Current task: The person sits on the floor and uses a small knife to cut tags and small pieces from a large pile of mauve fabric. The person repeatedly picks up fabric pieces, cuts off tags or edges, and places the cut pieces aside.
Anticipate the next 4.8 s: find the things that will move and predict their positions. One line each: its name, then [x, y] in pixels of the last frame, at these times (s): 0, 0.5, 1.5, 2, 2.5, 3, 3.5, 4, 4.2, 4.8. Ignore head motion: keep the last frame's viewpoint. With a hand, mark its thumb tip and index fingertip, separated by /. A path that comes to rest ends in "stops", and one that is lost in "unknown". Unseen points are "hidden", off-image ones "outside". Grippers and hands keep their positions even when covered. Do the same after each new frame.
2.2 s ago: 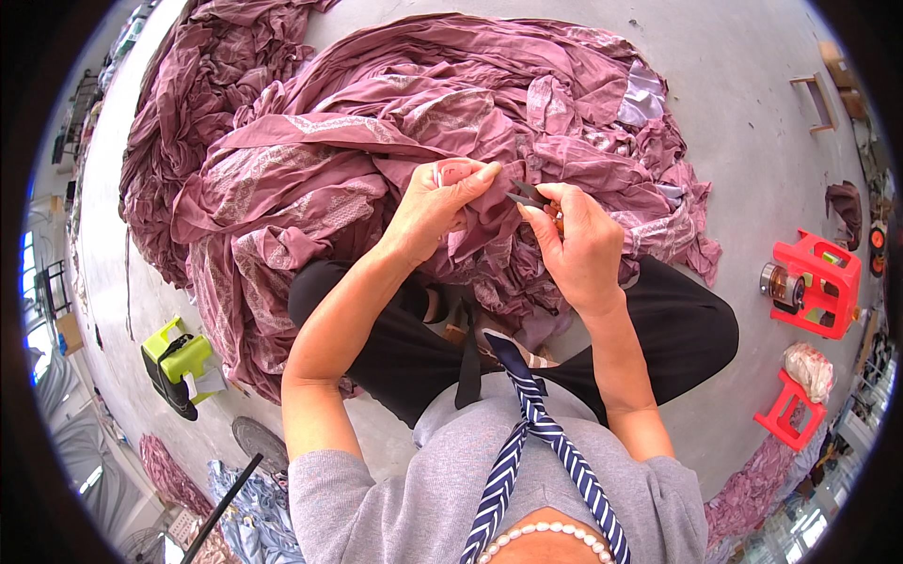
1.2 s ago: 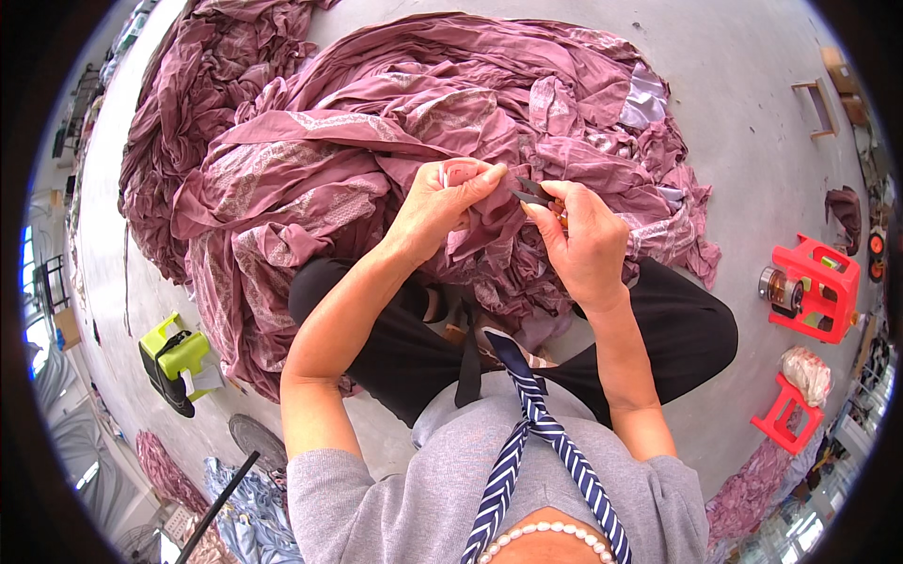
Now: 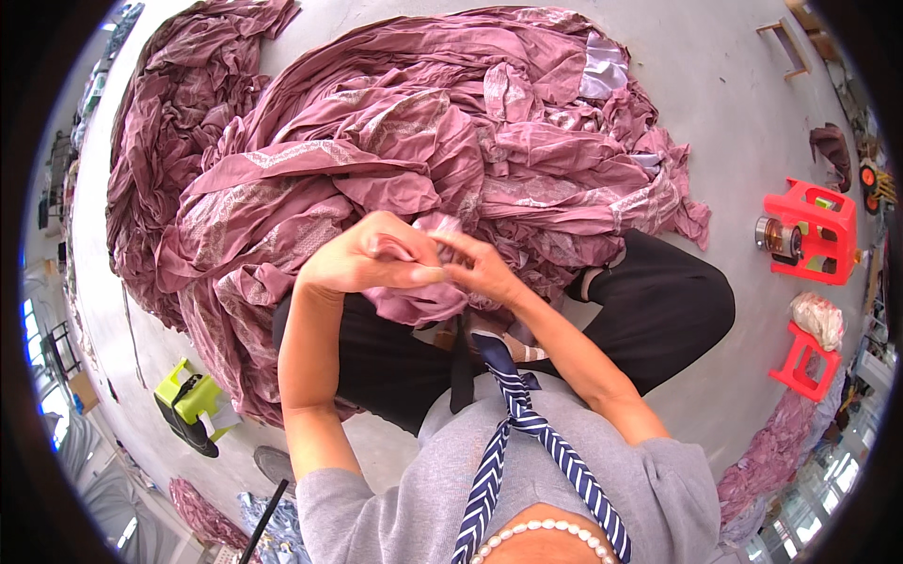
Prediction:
small black thread snips: [454, 255] hidden hidden hidden hidden hidden hidden [640, 256] [702, 207] [570, 192]
mauve patterned garment: [381, 204] [247, 208] [279, 189] [235, 239] stops
mauve patterned garment with lilac lining: [557, 176] [557, 176] [557, 176] [542, 166] [533, 173] [505, 180] [509, 193] [516, 251] [535, 229] [490, 240]
bunch of small white tags: [375, 245] hidden hidden hidden [337, 218] [416, 173] [451, 177] [451, 186] [427, 183] [447, 219]
right hand: [439, 271]/[432, 238] [541, 194]/[536, 194] [529, 188]/[527, 198] [579, 166]/[583, 148] [484, 210]/[472, 197] [559, 157]/[571, 159] [548, 222]/[549, 216] [607, 264]/[617, 252] [668, 202]/[674, 196] [534, 198]/[545, 168]

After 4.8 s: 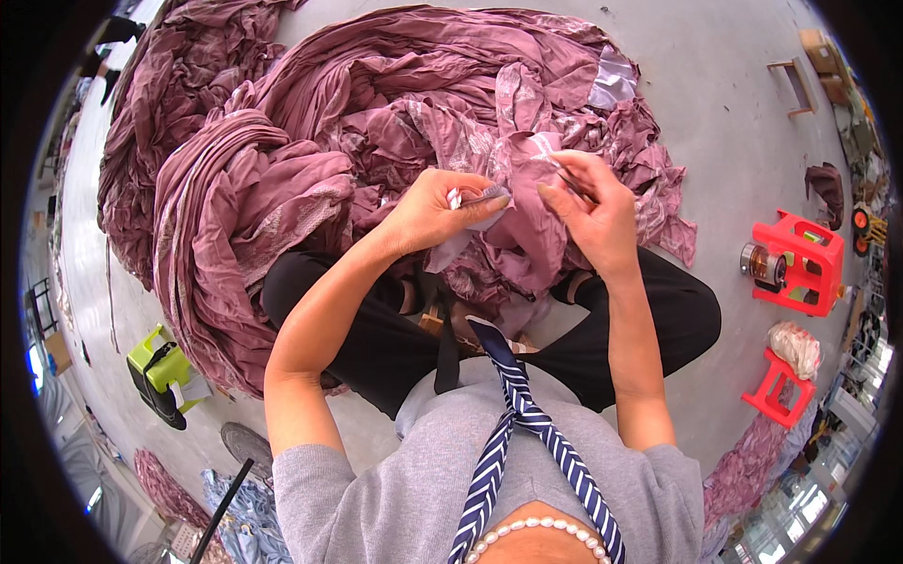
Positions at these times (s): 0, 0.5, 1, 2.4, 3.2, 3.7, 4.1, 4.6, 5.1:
small black thread snips: [578, 186] [576, 165] [553, 194] [527, 205] [526, 204] [526, 204] [520, 197] [635, 182] hidden
mauve patterned garment with lilac lining: [519, 204] [510, 206] [516, 205] [502, 216] [506, 208] [505, 216] [504, 224] [533, 202] [519, 206]
bunch of small white tags: [454, 199] [450, 193] [455, 201] [438, 180] [434, 175] [439, 180] [443, 181] [452, 172] [439, 159]
left hand: [500, 209]/[498, 203] [498, 206]/[501, 201] [503, 206]/[505, 198] [486, 189]/[491, 192] [481, 176]/[487, 188] [487, 184]/[490, 193] [489, 187]/[489, 193] [483, 195]/[467, 164] [473, 163]/[475, 151]
right hand: [544, 187]/[556, 161] [544, 159]/[544, 173] [547, 200]/[556, 194] [524, 210]/[537, 199] [552, 202]/[562, 194] [526, 207]/[540, 201] [502, 205]/[507, 183] [618, 169]/[615, 170] [514, 313]/[503, 307]

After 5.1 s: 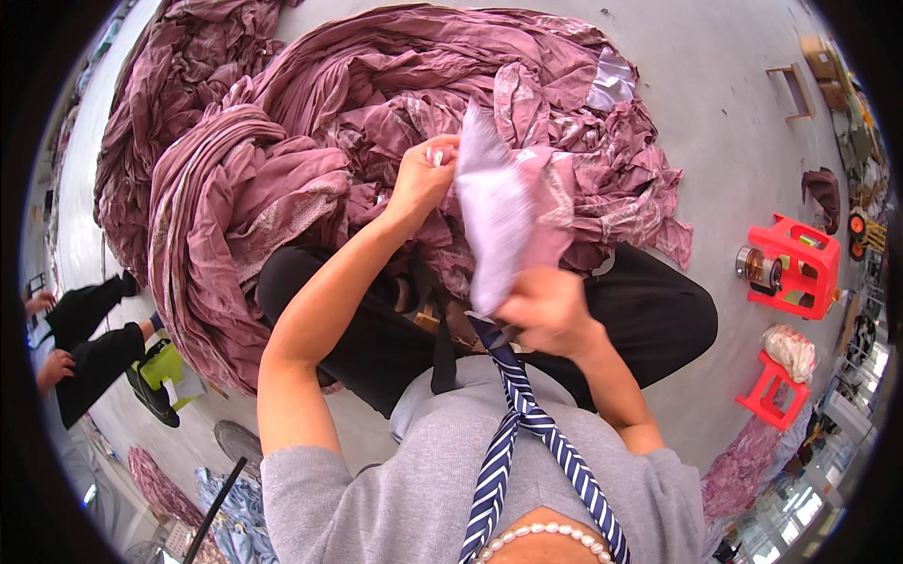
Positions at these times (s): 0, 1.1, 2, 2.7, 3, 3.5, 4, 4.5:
small black thread snips: hidden [515, 256] [535, 254] [536, 322] [522, 329] [524, 244] [519, 241] [507, 218]
mauve patterned garment with lilac lining: [515, 204] [472, 175] [489, 217] [502, 233] [493, 237] [492, 228] stops
bunch of small white tags: [436, 157] hidden [440, 205] stops
left hand: [470, 161]/[472, 150] [399, 154]/[417, 146] [467, 220]/[446, 203] [465, 221]/[481, 212] [459, 227]/[472, 228] [480, 215]/[487, 209] stops
right hand: [509, 311]/[499, 305] [482, 245]/[481, 236] [536, 229]/[533, 220] [544, 320]/[542, 311] [533, 314]/[533, 308] [516, 254]/[533, 238] [508, 246]/[526, 238] [512, 243]/[517, 228]

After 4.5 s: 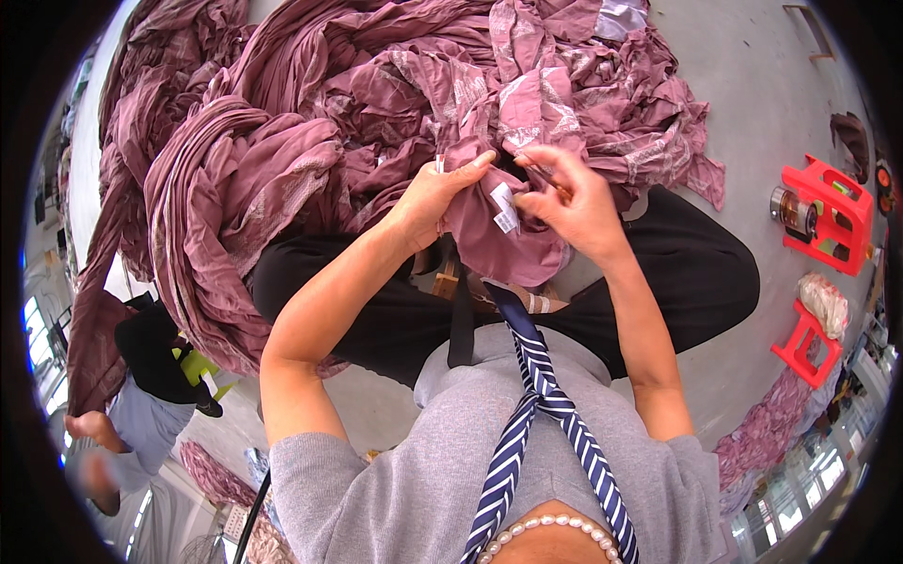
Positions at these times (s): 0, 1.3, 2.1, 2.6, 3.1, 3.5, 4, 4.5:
small black thread snips: [516, 168] [548, 196] [526, 199] [524, 208] [525, 202] [534, 199] [520, 200] [521, 203]
left hand: [484, 161]/[494, 162] [467, 176]/[484, 159] [463, 185]/[482, 164] [458, 188]/[480, 167] [455, 187]/[482, 171] [462, 186]/[482, 165] [459, 187]/[481, 186] [462, 190]/[476, 178]
right hand: [524, 196]/[529, 178] [538, 207]/[558, 187] [522, 208]/[537, 193] [527, 218]/[540, 208] [521, 207]/[538, 202] [529, 205]/[546, 188] [515, 215]/[534, 194] [516, 213]/[532, 197]

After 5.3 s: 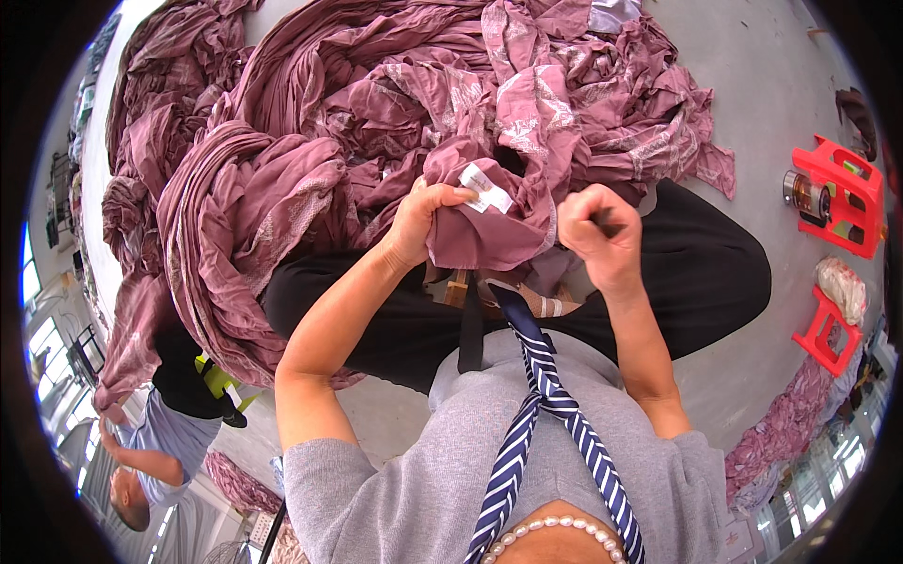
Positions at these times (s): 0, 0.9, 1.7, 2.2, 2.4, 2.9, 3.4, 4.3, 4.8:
small black thread snips: [607, 223] [535, 207] hidden hidden hidden hidden hidden hidden hidden
mauve patterned garment with lilac lining: [494, 190] [492, 194] [506, 184] [507, 177] [498, 182] [511, 191] [511, 145] [489, 145] [494, 107]
bunch of small white tags: hidden hidden [431, 194] [498, 281] [507, 300] [508, 291] [455, 226] [486, 171] [506, 138]
left hand: [457, 195]/[485, 182] [441, 199]/[467, 193] [469, 209]/[485, 198] [514, 298]/[496, 288] [516, 319]/[501, 300] [515, 310]/[523, 295] [483, 229]/[484, 224] [494, 183]/[492, 170] [508, 155]/[501, 149]
right hand: [569, 215]/[572, 225] [528, 210]/[543, 204] [625, 184]/[625, 204] [500, 159]/[543, 127] [521, 163]/[523, 154] [601, 234]/[597, 223] [541, 224]/[544, 218] [513, 192]/[514, 181] [500, 102]/[506, 92]

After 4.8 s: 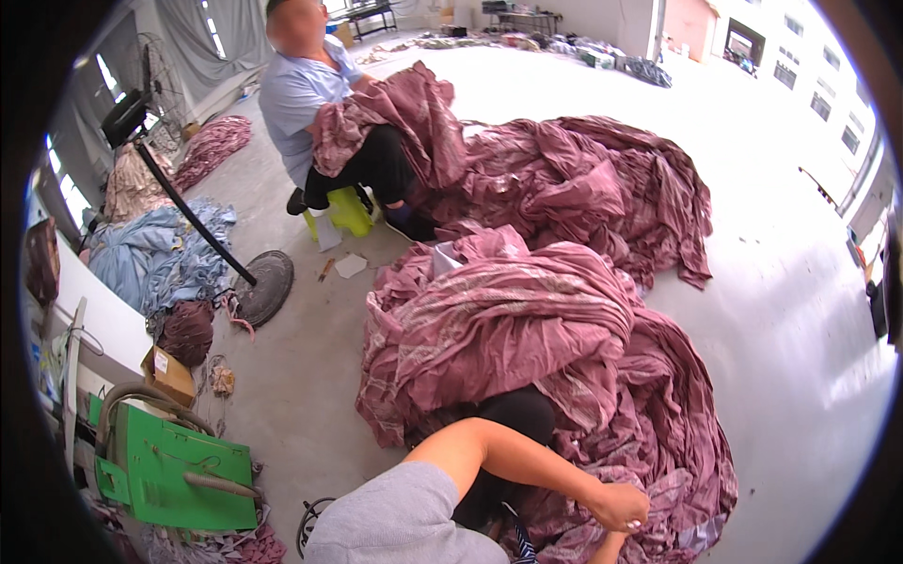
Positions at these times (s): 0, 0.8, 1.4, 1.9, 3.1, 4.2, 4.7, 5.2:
small black thread snips: hidden [722, 524] [616, 526] [674, 527] hidden hidden hidden hidden
mauve patterned garment with lilac lining: [628, 501] [644, 517] [640, 490] [630, 506] [656, 498] stops
bunch of small white tags: [634, 525] [663, 472] [647, 450] [657, 464] [651, 474] stops
left hand: [625, 529]/[624, 523] [678, 480]/[663, 494] [648, 474]/[655, 471] [645, 487]/[664, 486] [644, 492]/[659, 481] stops
right hand: [617, 495]/[624, 496] [702, 509]/[705, 506] [624, 529]/[626, 514] [665, 517]/[679, 506] [653, 527]/[677, 510] [670, 514]/[679, 500] [674, 529]/[669, 514] [662, 529]/[672, 517]

